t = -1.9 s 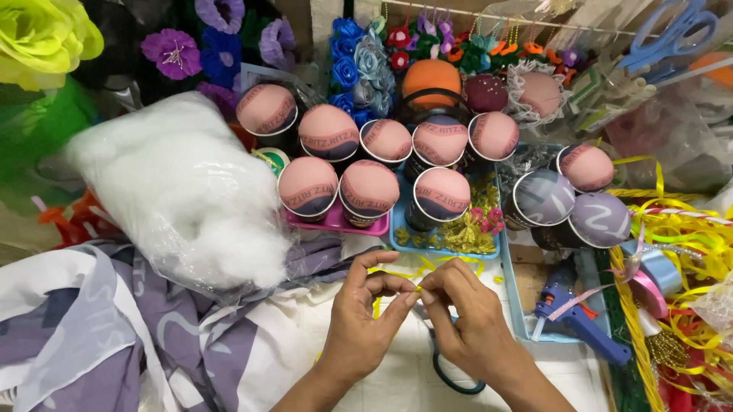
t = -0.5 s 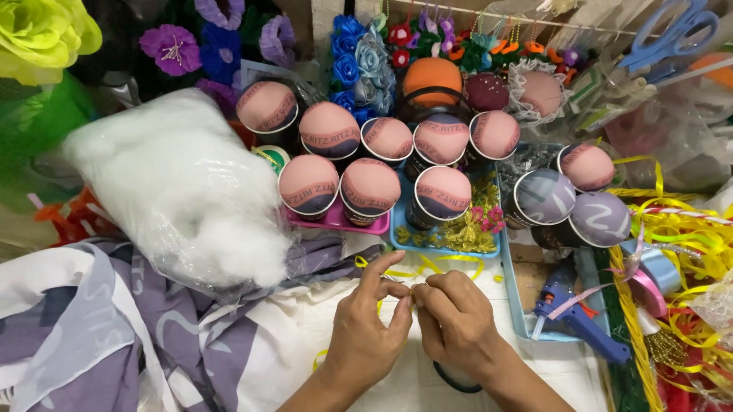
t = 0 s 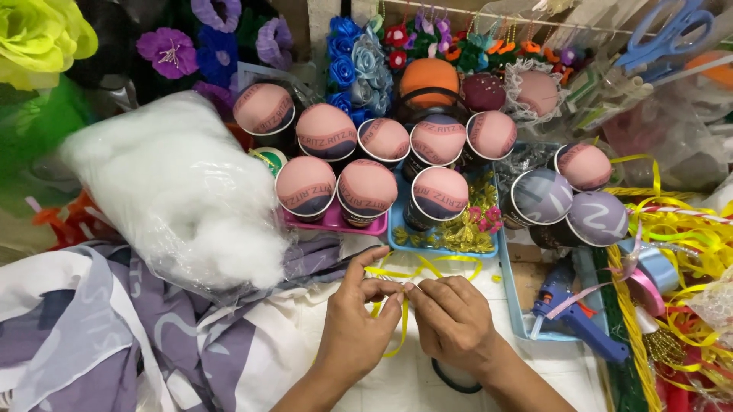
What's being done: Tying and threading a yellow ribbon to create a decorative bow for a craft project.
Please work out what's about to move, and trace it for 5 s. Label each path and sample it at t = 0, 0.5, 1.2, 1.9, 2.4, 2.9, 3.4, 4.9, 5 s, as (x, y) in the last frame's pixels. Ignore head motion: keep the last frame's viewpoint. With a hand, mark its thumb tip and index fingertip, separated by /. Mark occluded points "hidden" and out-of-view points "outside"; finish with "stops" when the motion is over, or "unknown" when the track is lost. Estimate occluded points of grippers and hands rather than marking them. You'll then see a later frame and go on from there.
thin yellow ribbon: (404, 311) (400, 306) (408, 309) (410, 311) (403, 311) (405, 305) (407, 307) (409, 294) (408, 294)
left hand: (400, 296)/(389, 253) (393, 291)/(389, 247) (402, 301)/(406, 263) (409, 298)/(408, 269) (403, 290)/(400, 264) stops

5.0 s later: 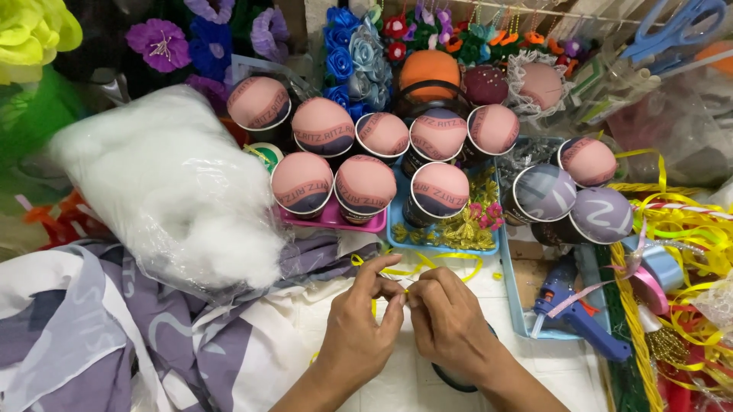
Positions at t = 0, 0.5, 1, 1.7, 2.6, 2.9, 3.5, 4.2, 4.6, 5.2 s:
thin yellow ribbon: (407, 293) (398, 308) (394, 312) (399, 310) (407, 309) (412, 310) (406, 314) (405, 310) stops
left hand: (396, 300)/(400, 258) (393, 295)/(390, 257) (392, 290)/(382, 256) (393, 287)/(390, 257) (407, 297)/(406, 280) (410, 293)/(411, 298) (404, 290)/(405, 303) (408, 287)/(407, 295) (405, 291)/(408, 292) (403, 291)/(407, 293)
right hand: (416, 294)/(416, 300) (413, 293)/(403, 289) (412, 295)/(403, 286) (413, 290)/(406, 283) (419, 287)/(420, 293) (423, 288)/(424, 294) (419, 295)/(412, 290) (424, 294)/(416, 281) (429, 291)/(415, 278) (427, 292)/(413, 284)

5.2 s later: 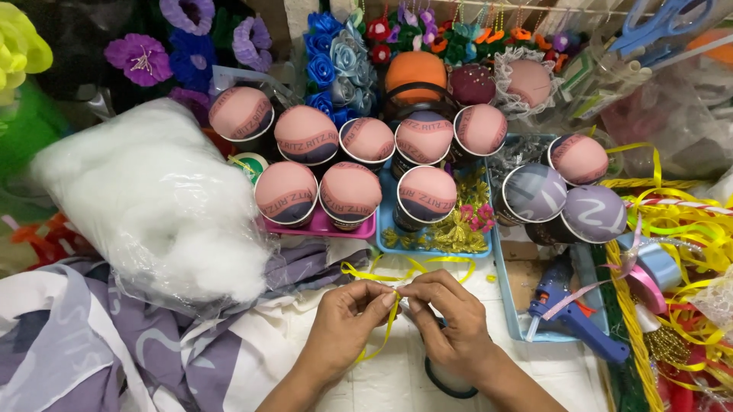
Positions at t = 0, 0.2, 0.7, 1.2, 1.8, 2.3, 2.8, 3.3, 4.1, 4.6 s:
thin yellow ribbon: (393, 312) (393, 311) (401, 315) (401, 313) (395, 310) (394, 309) (406, 312) stops
sewing needle with thread: (399, 287) (406, 282) (412, 286) (407, 295) (418, 298) (407, 297) (408, 299) (409, 300) stops
right hand: (415, 299)/(401, 290) (428, 292)/(409, 281) (421, 296)/(414, 278) (412, 300)/(412, 300) (433, 295)/(432, 309) (430, 302)/(417, 303) (428, 303)/(414, 304) (438, 305)/(416, 297) (436, 303)/(423, 302) (436, 302)/(423, 301)

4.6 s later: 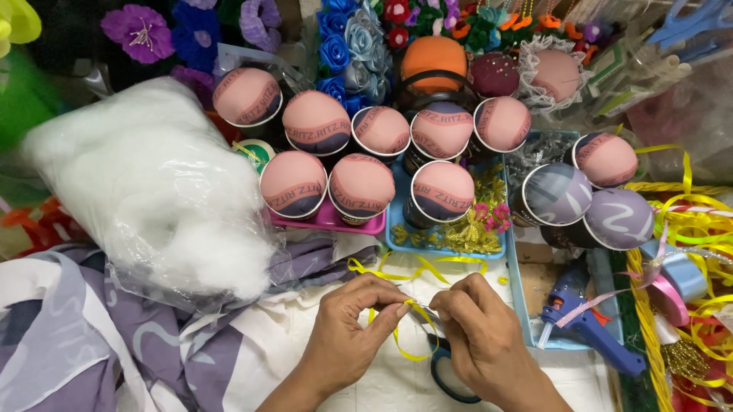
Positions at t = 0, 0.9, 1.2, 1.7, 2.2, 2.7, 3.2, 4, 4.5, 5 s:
thin yellow ribbon: (421, 315) (421, 314) (419, 319) (416, 323) (414, 325) (414, 328) (411, 319) (416, 296) stops
sewing needle with thread: (423, 307) (424, 307) (424, 308) (421, 309) (414, 312) (412, 316) (404, 303) hidden hidden hidden
left hand: (405, 306)/(411, 304) (402, 305)/(407, 304) (404, 308)/(411, 307) (401, 314)/(403, 320) (397, 319)/(395, 327) (398, 322)/(392, 332) (393, 311)/(389, 319) (412, 301)/(400, 304) (413, 305)/(405, 302) (412, 300)/(407, 297)
right hand: (448, 307)/(434, 305) (449, 308)/(435, 306) (450, 314)/(431, 309) (442, 313)/(435, 318) (435, 314)/(421, 320) (437, 319)/(425, 329) (418, 306)/(413, 311) (422, 300)/(420, 302) stops

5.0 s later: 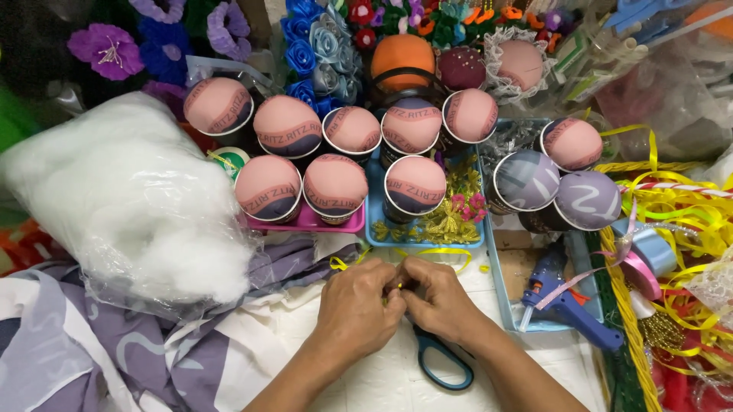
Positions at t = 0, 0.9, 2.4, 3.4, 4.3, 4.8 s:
thin yellow ribbon: (399, 288) (399, 301) (403, 304) (398, 314) (381, 290) (377, 288)
left hand: (394, 293)/(390, 291) (385, 289)/(381, 295) (391, 289)/(390, 299) (392, 293)/(388, 292) (366, 276)/(366, 277) (357, 268)/(355, 273)
right hand: (405, 294)/(403, 295) (400, 286)/(400, 286) (402, 289)/(409, 303) (419, 282)/(412, 284) unknown

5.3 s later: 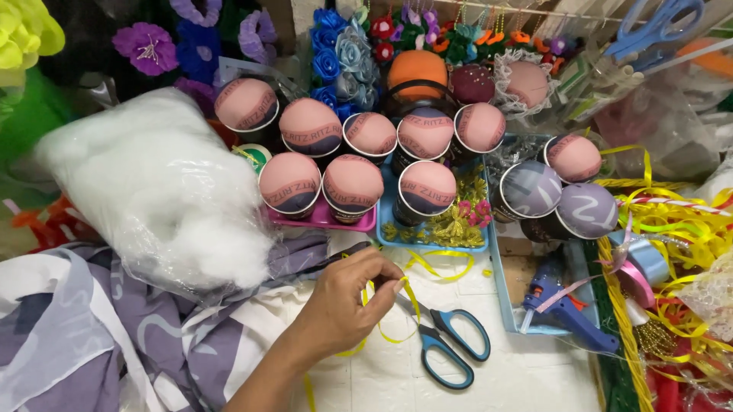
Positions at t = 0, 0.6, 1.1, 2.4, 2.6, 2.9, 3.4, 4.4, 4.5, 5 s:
thin yellow ribbon: (410, 296) (412, 311) (424, 305) (412, 278) (409, 277) (405, 278) (413, 281) (405, 302) stops
left hand: (396, 280)/(395, 286) (405, 298)/(401, 300) (423, 325)/(421, 318) (409, 286)/(414, 277) (406, 280)/(403, 288) (400, 279)/(401, 288) (410, 287)/(411, 287) (401, 288)/(409, 291) (401, 287)/(408, 291) (407, 280)/(410, 286)
right hand: (684, 312)/(716, 281) (421, 299)/(414, 292) (439, 294)/(437, 300) (424, 276)/(421, 281) (417, 280)/(416, 279) (424, 278)/(411, 266) (422, 278)/(420, 281) (420, 283)/(410, 275) (420, 283)/(409, 274) (424, 292)/(409, 278)

